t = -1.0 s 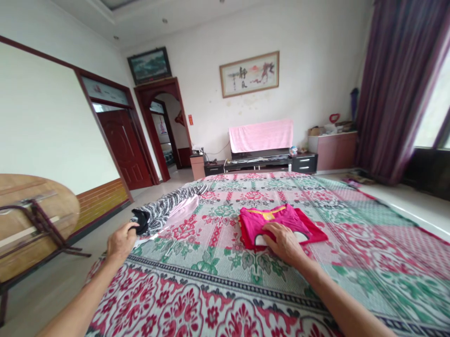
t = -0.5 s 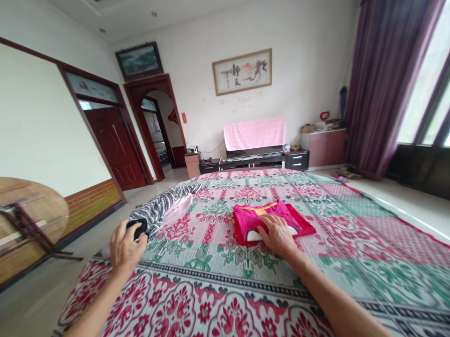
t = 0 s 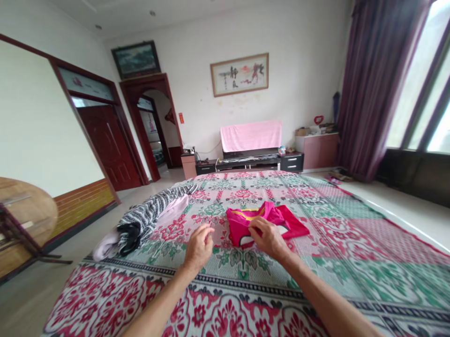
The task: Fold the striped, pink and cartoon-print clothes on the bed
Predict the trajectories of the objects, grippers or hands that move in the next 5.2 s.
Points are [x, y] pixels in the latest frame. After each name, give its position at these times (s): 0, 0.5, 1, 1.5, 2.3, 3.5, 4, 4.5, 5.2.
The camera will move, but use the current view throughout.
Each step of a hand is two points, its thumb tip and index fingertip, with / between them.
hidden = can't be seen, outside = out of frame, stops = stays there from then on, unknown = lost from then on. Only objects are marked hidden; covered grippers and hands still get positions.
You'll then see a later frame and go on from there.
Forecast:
magenta cartoon-print shirt: [253, 223] [248, 248] [251, 247] [249, 244] [246, 244] [202, 246] [150, 180] [151, 204] [148, 205]
red T-shirt with lettering: [292, 223] [292, 223] [292, 223] [292, 223] [292, 223] [292, 223] [292, 223] [292, 223] [265, 226]
left hand: [208, 237]/[214, 232] [212, 231]/[215, 221] [221, 234]/[227, 221] [215, 224]/[216, 222] [230, 222]/[235, 220] [189, 197]/[188, 193] [105, 163]/[102, 163] [113, 224]/[106, 231] [174, 225]/[180, 216]
right hand: [252, 227]/[250, 232] [257, 228]/[254, 222] [275, 233]/[270, 234] [269, 218]/[264, 218] [248, 220]/[240, 214] [270, 225]/[264, 222] [270, 226]/[264, 223] [268, 228]/[263, 225] [263, 230]/[257, 229]

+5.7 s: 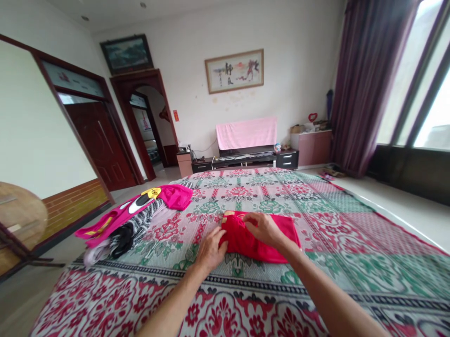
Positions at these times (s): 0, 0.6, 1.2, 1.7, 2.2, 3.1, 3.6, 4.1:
red T-shirt with lettering: [259, 240] [258, 239] [263, 240] [256, 241] [249, 236] [190, 211] [179, 178] [180, 258]
left hand: [226, 241]/[229, 230] [221, 242]/[226, 244] [229, 253]/[230, 256] [224, 236]/[223, 219] [219, 226]/[222, 221] [172, 168]/[174, 167] [112, 113]/[115, 111] [177, 169]/[176, 167]
right hand: [248, 228]/[242, 232] [255, 222]/[250, 224] [247, 233]/[243, 219] [240, 227]/[232, 227] [242, 221]/[233, 217] [263, 213]/[258, 211] [263, 221]/[257, 220] [263, 223]/[257, 223]

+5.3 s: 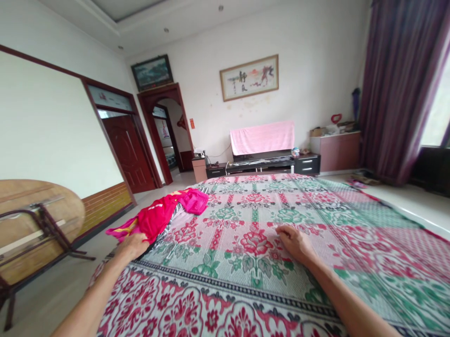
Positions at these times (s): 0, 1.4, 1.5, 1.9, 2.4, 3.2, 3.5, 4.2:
left hand: [144, 242]/[143, 246] [181, 251]/[186, 250] [192, 249]/[196, 248] [209, 242]/[212, 244] [208, 242]/[212, 244] [208, 243]/[212, 244] [208, 243]/[212, 243] [192, 236]/[195, 229]

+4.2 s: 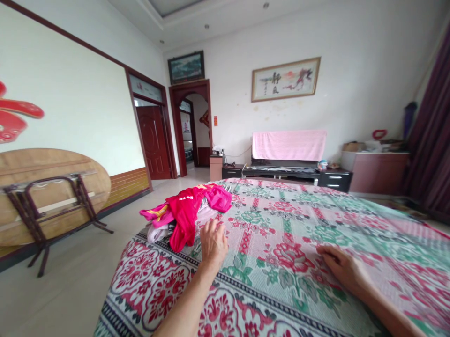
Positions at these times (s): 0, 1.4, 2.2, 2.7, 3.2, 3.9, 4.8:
red T-shirt with lettering: [184, 212] [226, 225] [242, 242] [240, 239] [261, 245] [302, 247] [290, 256]
left hand: [222, 234]/[224, 227] [263, 248]/[269, 241] [220, 236]/[223, 226] [218, 236]/[220, 221] [218, 236]/[221, 226] [231, 221]/[230, 216] [261, 267]/[261, 262]
right hand: [323, 254]/[317, 252] [323, 253]/[317, 251] [296, 260]/[304, 276] [287, 268]/[286, 269] [321, 258]/[315, 257] [372, 226]/[367, 225] [347, 231]/[342, 226]

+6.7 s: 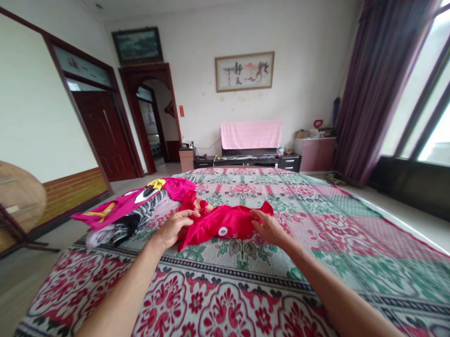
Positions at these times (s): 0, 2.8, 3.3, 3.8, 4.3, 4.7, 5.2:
red T-shirt with lettering: [221, 223] [226, 227] [231, 227] [231, 231] [232, 227] [237, 216] [236, 215]
left hand: [193, 224]/[197, 217] [156, 212]/[154, 211] [164, 214]/[162, 212] [156, 213]/[152, 212] [175, 190]/[175, 186] [188, 198]/[187, 194] [186, 224]/[188, 222]
right hand: [255, 221]/[248, 214] [296, 205]/[295, 201] [291, 202]/[291, 197] [301, 212]/[295, 207] [299, 193]/[298, 191] [293, 201]/[296, 197] [288, 217]/[290, 210]

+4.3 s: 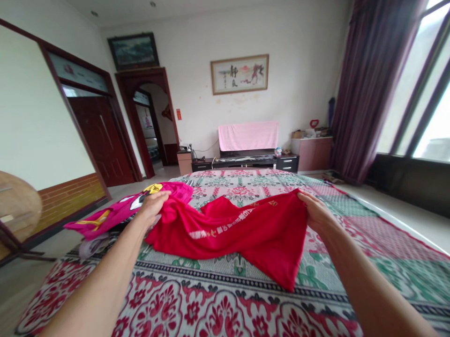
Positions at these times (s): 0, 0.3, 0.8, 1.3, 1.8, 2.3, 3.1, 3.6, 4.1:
red T-shirt with lettering: [229, 232] [233, 220] [233, 219] [232, 217] [231, 215] [235, 223] stops
left hand: [170, 196]/[170, 192] [184, 204]/[183, 199] [182, 230]/[184, 228] [182, 219]/[185, 218] [173, 225]/[176, 223] [173, 215]/[173, 212] [172, 211]/[174, 207] [169, 211]/[172, 205] [165, 206]/[166, 206]
right hand: [295, 195]/[294, 193] [289, 204]/[293, 199] [285, 220]/[287, 213] [244, 231]/[237, 221] [242, 228]/[238, 231] [253, 220]/[253, 226] [257, 219]/[258, 226] [258, 219]/[259, 227] [259, 217]/[258, 223]

